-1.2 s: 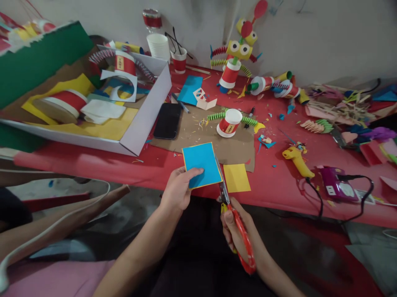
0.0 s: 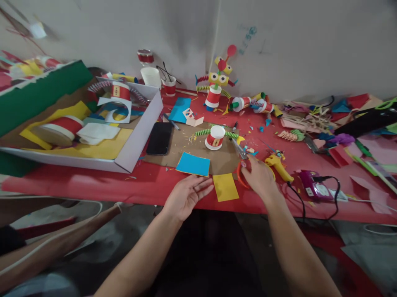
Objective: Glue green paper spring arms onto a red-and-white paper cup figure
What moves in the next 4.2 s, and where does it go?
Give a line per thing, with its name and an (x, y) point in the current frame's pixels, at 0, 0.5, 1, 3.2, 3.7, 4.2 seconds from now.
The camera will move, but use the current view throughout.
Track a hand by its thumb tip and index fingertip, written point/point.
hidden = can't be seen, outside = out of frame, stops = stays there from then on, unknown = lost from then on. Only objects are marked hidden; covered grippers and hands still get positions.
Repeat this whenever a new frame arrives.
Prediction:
small yellow paper square: (226, 187) (225, 186) (225, 193) (186, 120) stops
yellow hot glue gun: (278, 166) (278, 166) (278, 166) hidden (232, 164) (231, 168)
left hand: (204, 178)/(203, 175) (176, 196)/(181, 187) (218, 208)/(229, 195) (202, 173)/(203, 168) (196, 172)/(199, 173) (196, 172)/(199, 173)
right hand: (244, 165)/(247, 156) (230, 186)/(233, 174) (233, 205)/(227, 197) unknown

